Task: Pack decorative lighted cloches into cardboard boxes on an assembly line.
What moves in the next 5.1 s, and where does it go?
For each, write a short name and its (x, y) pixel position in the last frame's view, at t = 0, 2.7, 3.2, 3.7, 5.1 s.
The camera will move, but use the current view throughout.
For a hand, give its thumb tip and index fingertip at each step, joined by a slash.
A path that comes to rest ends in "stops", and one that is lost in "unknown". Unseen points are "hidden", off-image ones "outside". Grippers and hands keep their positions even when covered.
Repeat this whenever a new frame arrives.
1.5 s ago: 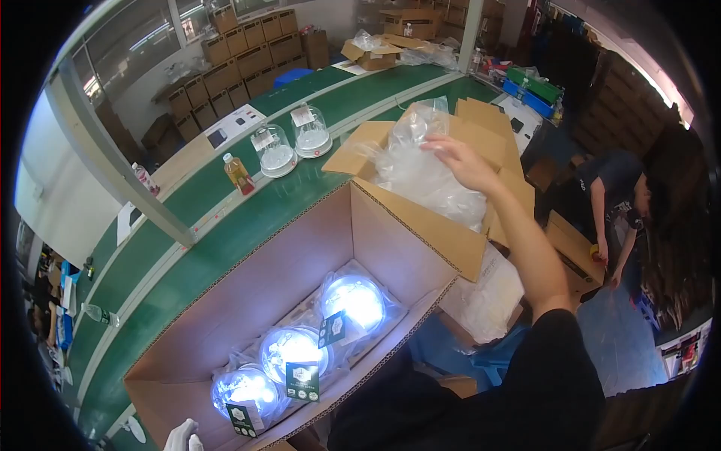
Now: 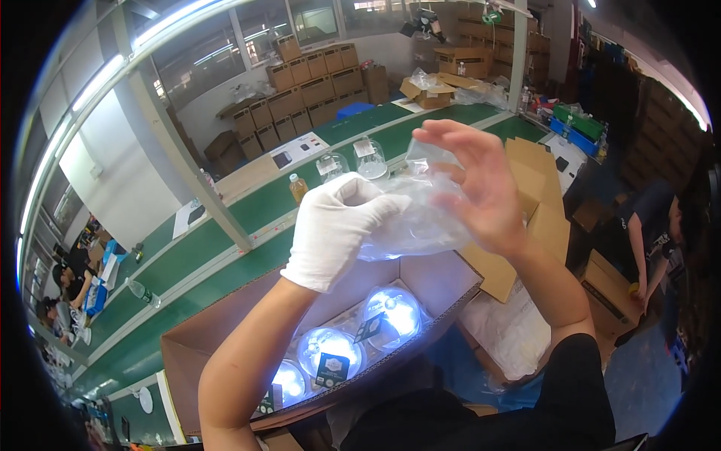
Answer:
clear plastic bag: (415, 209) hidden hidden (285, 309) (238, 334)
clear plastic bag: hidden (420, 176) (419, 176) (450, 217) hidden
right hand: (428, 202)/(439, 129) (450, 212)/(442, 213) (412, 183)/(411, 171) (441, 232)/(441, 235) (340, 222)/(335, 221)

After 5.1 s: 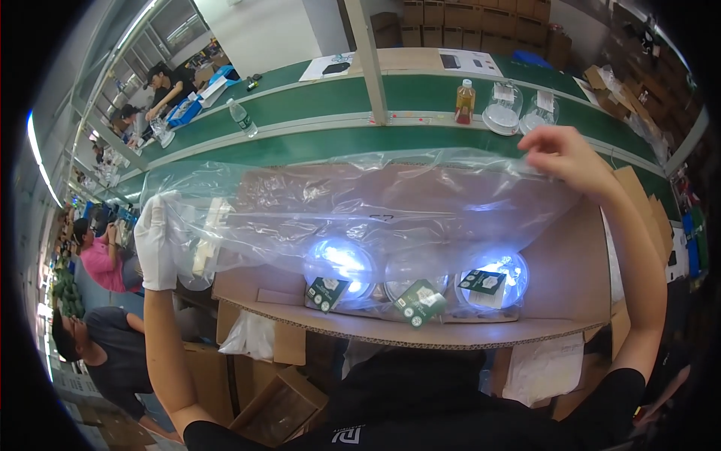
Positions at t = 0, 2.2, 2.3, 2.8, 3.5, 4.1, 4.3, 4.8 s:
clear plastic bag: (360, 209) (440, 252) (442, 253) (431, 253) (414, 259) (426, 259) (427, 262) (451, 258)
left hand: (157, 198)/(175, 195) (312, 280)/(337, 230) (311, 278)/(336, 231) (298, 248)/(300, 244) (298, 231)/(306, 224) (324, 279)/(347, 238) (318, 280)/(347, 236) (301, 257)/(317, 207)
right hand: (533, 160)/(526, 154) (533, 286)/(516, 243) (533, 285)/(516, 243) (509, 300)/(499, 241) (505, 285)/(498, 240) (520, 296)/(495, 244) (524, 297)/(503, 239) (469, 361)/(489, 322)

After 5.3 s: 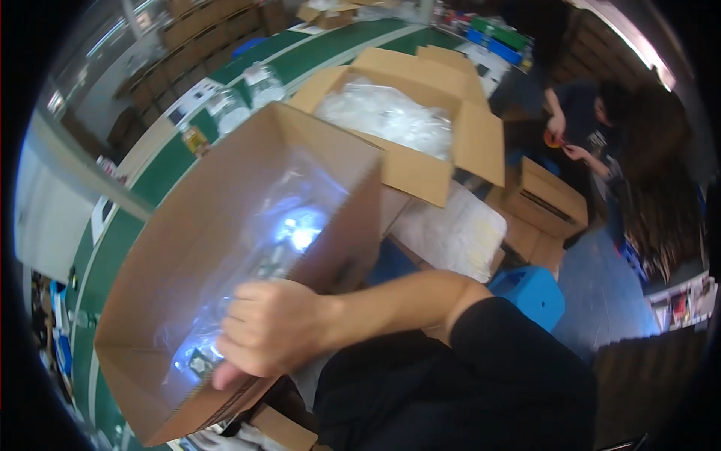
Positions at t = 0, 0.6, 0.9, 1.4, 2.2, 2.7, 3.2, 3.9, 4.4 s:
long cardboard box: (242, 271) (269, 267) (511, 225) (602, 273) (561, 299) (563, 283) (558, 253) hidden hidden
left hand: (199, 425)/(198, 427) (203, 398)/(207, 384) (199, 382)/(204, 366) (155, 359)/(170, 347) (189, 357)/(202, 352) (199, 409)/(198, 406) (338, 446)/outside outside outside

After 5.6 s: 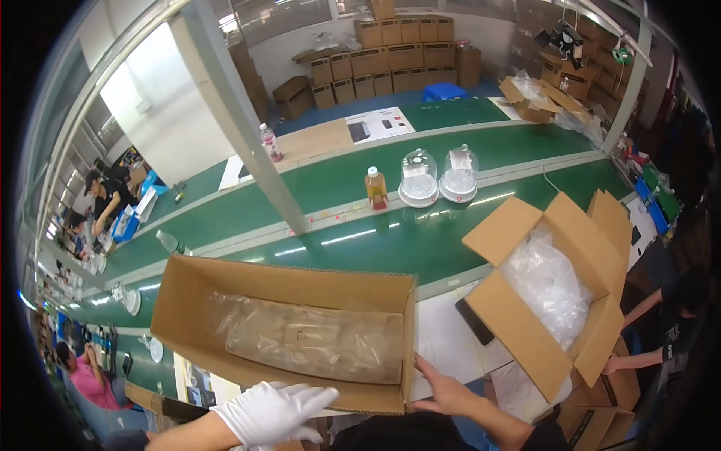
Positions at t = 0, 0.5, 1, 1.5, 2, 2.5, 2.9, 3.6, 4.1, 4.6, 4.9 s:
long cardboard box: (287, 333) (334, 362) (359, 369) (331, 374) stops
clear plastic liner: (310, 336) (346, 345) (350, 346) (318, 387) stops
clear light-up cloche: (419, 178) (419, 178) (426, 179) (418, 157) (332, 275) (324, 329) (259, 318) (236, 276) (282, 294) (275, 292) (294, 272)
left hand: (325, 432)/(335, 388) (391, 416)/(395, 392) (439, 409)/(421, 390) (393, 430)/(387, 381) (372, 209)/(357, 167) (272, 263)/(324, 243) (260, 315)/(216, 211) (318, 327)/(305, 305) (298, 361)/(238, 293) (314, 345)/(256, 287) (302, 357)/(250, 290)
right hand: (414, 402)/(414, 360) (418, 155)/(414, 142) (430, 148)/(429, 147) (427, 128)/(424, 120) (360, 175)/(348, 159) (276, 229)/(267, 217) (203, 255)/(193, 234) (195, 244)/(209, 226) (213, 250)/(217, 226) (218, 263)/(228, 236) (238, 193)/(261, 181)

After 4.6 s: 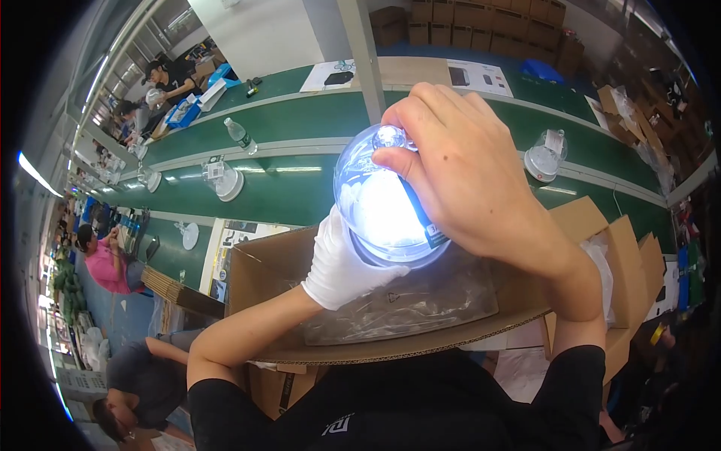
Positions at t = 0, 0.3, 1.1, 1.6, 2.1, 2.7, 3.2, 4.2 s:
clear plastic liner: (400, 304) (400, 304) (364, 302) (349, 309) (341, 314) (389, 295) (387, 285) (395, 302)
clear light-up cloche: (389, 201) (411, 188) (411, 249) (379, 293) (368, 289) (313, 304) (318, 308) (320, 302)
left hand: (406, 264)/(370, 190) (384, 273)/(359, 192) (311, 319)/(330, 310) (330, 338)/(344, 320) (325, 359)/(335, 354) (320, 366)/(337, 359) (304, 330)/(303, 291) (301, 313)/(308, 305)
right hand: (387, 153)/(404, 130) (417, 93)/(431, 91) (476, 133)/(470, 106) (387, 295)/(389, 279) (369, 294)/(371, 279) (320, 298)/(321, 285) (330, 318)/(332, 304) (384, 292)/(385, 288)

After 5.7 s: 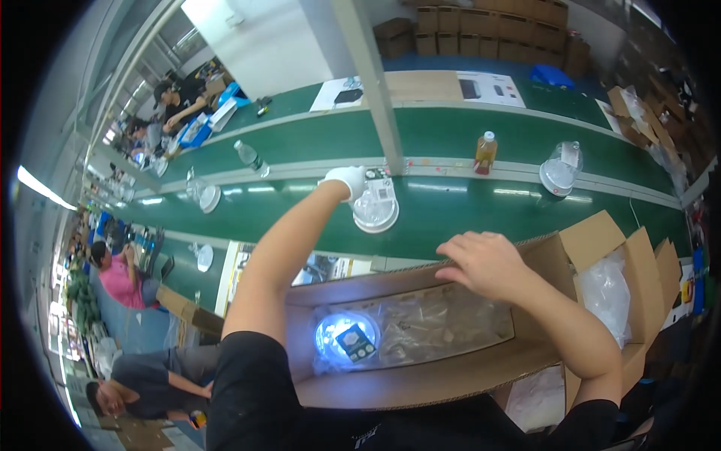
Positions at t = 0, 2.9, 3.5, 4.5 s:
clear light-up cloche: (374, 203) (433, 266) (453, 239) (476, 225)
left hand: (362, 184)/(363, 175) (523, 247)/(544, 129) (435, 234)/(422, 116) (451, 225)/(509, 167)
right hand: (441, 274)/(452, 255) (533, 208)/(481, 201) (525, 214)/(478, 213) (528, 205)/(484, 202)

